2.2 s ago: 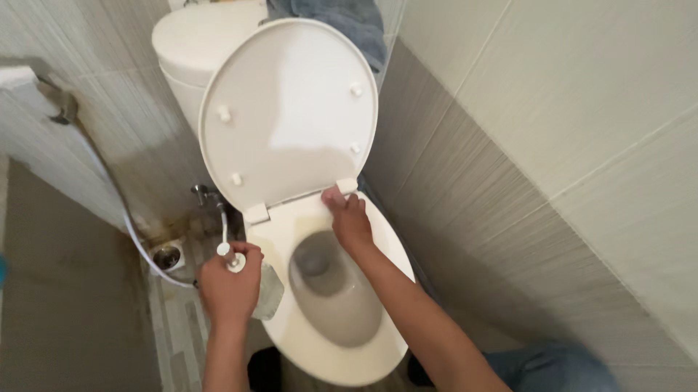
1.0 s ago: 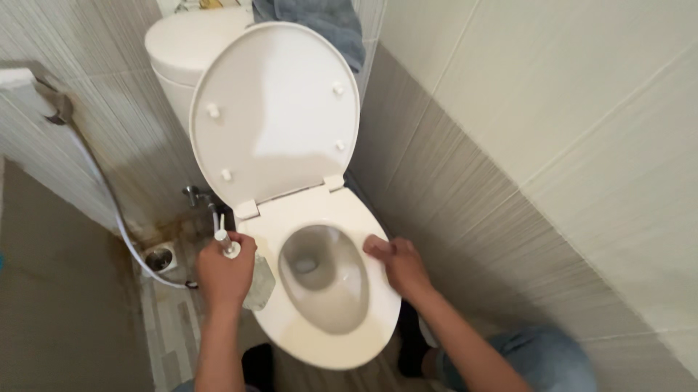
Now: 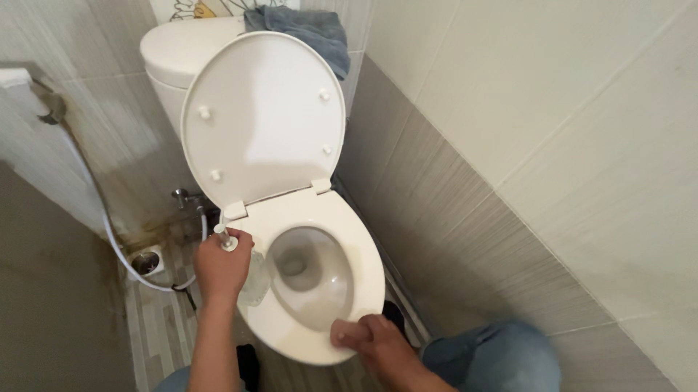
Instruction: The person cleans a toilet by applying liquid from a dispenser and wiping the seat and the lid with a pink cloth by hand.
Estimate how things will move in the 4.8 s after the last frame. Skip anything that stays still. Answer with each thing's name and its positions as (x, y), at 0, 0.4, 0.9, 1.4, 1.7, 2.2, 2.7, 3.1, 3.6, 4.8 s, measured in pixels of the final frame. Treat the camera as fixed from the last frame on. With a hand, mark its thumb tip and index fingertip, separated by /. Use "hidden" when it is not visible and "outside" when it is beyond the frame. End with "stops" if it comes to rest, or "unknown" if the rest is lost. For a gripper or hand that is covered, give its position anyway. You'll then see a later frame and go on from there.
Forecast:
pink cleaning cloth pad: (346, 333) (345, 327) (364, 302) (370, 294) (358, 312) (354, 318) (351, 325) (354, 316) (363, 288) (329, 214)
right hand: (341, 336)/(356, 331) (338, 326)/(352, 333) (362, 316)/(354, 308) (370, 305)/(359, 293) (357, 311)/(362, 318) (356, 321)/(364, 323) (353, 337)/(337, 322) (346, 312)/(354, 321) (364, 286)/(375, 291) (343, 227)/(325, 216)

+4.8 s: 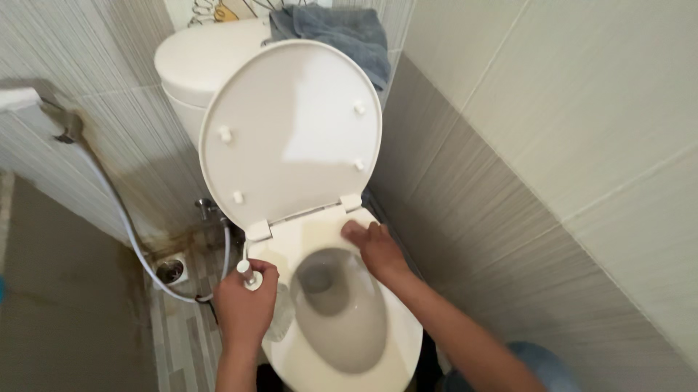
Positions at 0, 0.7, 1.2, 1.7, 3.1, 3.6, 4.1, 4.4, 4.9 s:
clear pump dispenser bottle: (277, 307) (270, 303) (266, 306) (267, 304) (266, 307) (272, 310) (265, 315) (254, 317) (242, 318)
pink cleaning cloth pad: (353, 232) (283, 237) (307, 225) (281, 232) (387, 245) (403, 282) (391, 353) (354, 391) (278, 342)
left hand: (267, 264)/(259, 279) (258, 262)/(252, 269) (254, 265)/(250, 266) (255, 266)/(252, 266) (256, 269)/(254, 269) (263, 267)/(262, 272) (256, 274)/(257, 278) (241, 280)/(244, 280) (226, 283)/(229, 283)
right hand: (368, 247)/(348, 234) (281, 234)/(297, 240) (303, 223)/(320, 234) (291, 249)/(274, 232) (383, 243)/(400, 243) (406, 295)/(412, 280) (386, 358)/(398, 358) outside/(345, 385) (280, 341)/(294, 328)

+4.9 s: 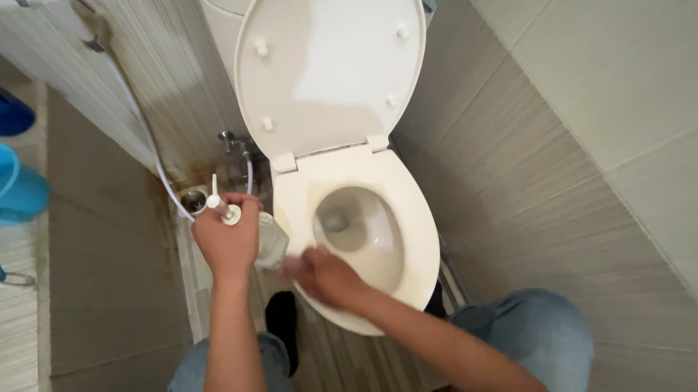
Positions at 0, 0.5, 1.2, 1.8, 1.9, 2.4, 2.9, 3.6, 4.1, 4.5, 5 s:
clear pump dispenser bottle: (263, 236) (264, 225) (266, 223) (269, 221) stops
pink cleaning cloth pad: (292, 268) (288, 177) (326, 125) (380, 120) (360, 116) (403, 68) (261, 96) (317, 4) outside (395, 7) (288, 80)
left hand: (249, 201)/(252, 202) (249, 191)/(251, 191) (251, 189)/(255, 190) (254, 187)/(258, 188) stops
right hand: (295, 266)/(308, 258) (294, 183)/(289, 176) (312, 136)/(340, 121) (363, 131)/(386, 121) (353, 122)/(373, 109) (381, 86)/(409, 69) (258, 117)/(278, 87) (310, 35)/outside (311, 16)/outside (374, 15)/(416, 6) (273, 96)/(303, 75)

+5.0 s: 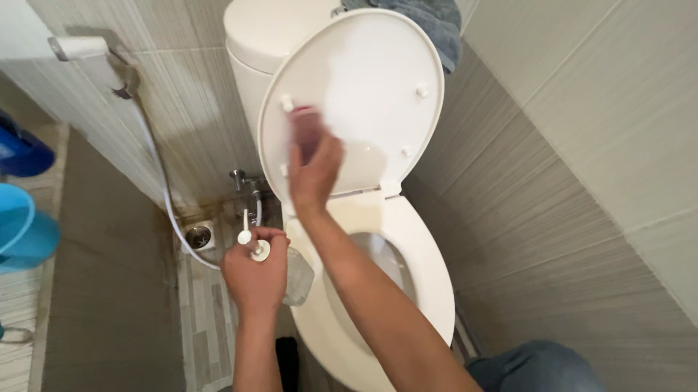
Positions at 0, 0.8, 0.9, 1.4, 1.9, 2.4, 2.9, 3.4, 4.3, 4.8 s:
pink cleaning cloth pad: (306, 128) (426, 121) (412, 118) (382, 128) (394, 161) (295, 200) (307, 206) (296, 189) (323, 121) (351, 56)
right hand: (292, 144)/(321, 124) (400, 131)/(430, 119) (393, 135)/(422, 118) (365, 137)/(394, 131) (380, 172)/(403, 161) (304, 206)/(299, 195) (321, 213)/(316, 204) (298, 204)/(306, 180) (309, 136)/(334, 116) (332, 59)/(366, 55)

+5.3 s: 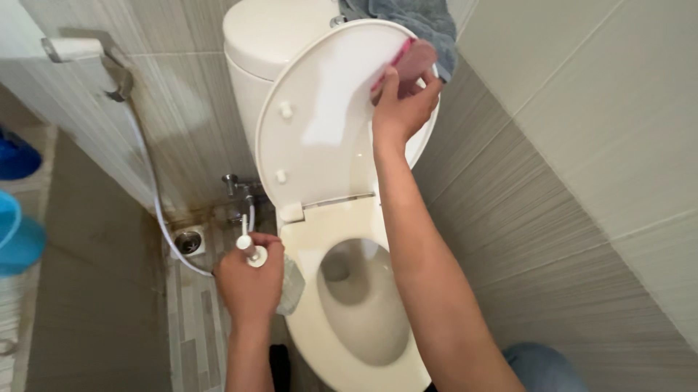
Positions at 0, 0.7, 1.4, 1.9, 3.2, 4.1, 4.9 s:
pink cleaning cloth pad: (408, 65) (418, 133) (365, 119) (361, 73) (390, 66) (291, 146) (302, 194)
right hand: (387, 71)/(419, 73) (401, 146)/(427, 131) (349, 130)/(381, 118) (341, 89)/(375, 75) (386, 95)/(411, 61) (278, 163)/(304, 145) (294, 200)/(316, 196)

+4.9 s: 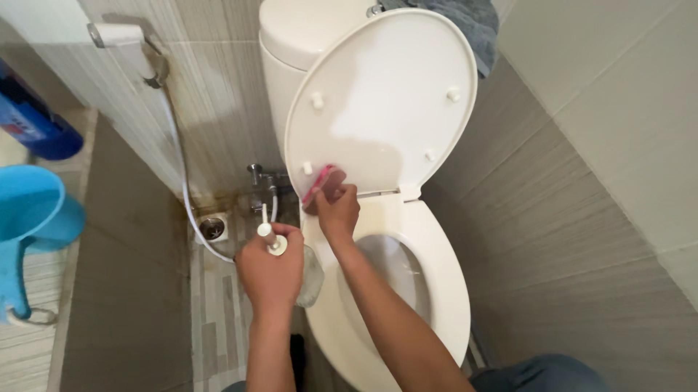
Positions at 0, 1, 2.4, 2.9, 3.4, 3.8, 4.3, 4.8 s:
pink cleaning cloth pad: (325, 185) (398, 192) (331, 146) (326, 132) (396, 62) (386, 55) (396, 55) (357, 60)
right hand: (316, 190)/(339, 188) (396, 196)/(404, 191) (314, 160)/(340, 150) (308, 146)/(334, 141) (380, 60)/(407, 73) (369, 50)/(397, 65) (383, 49)/(409, 60) (339, 70)/(369, 70)

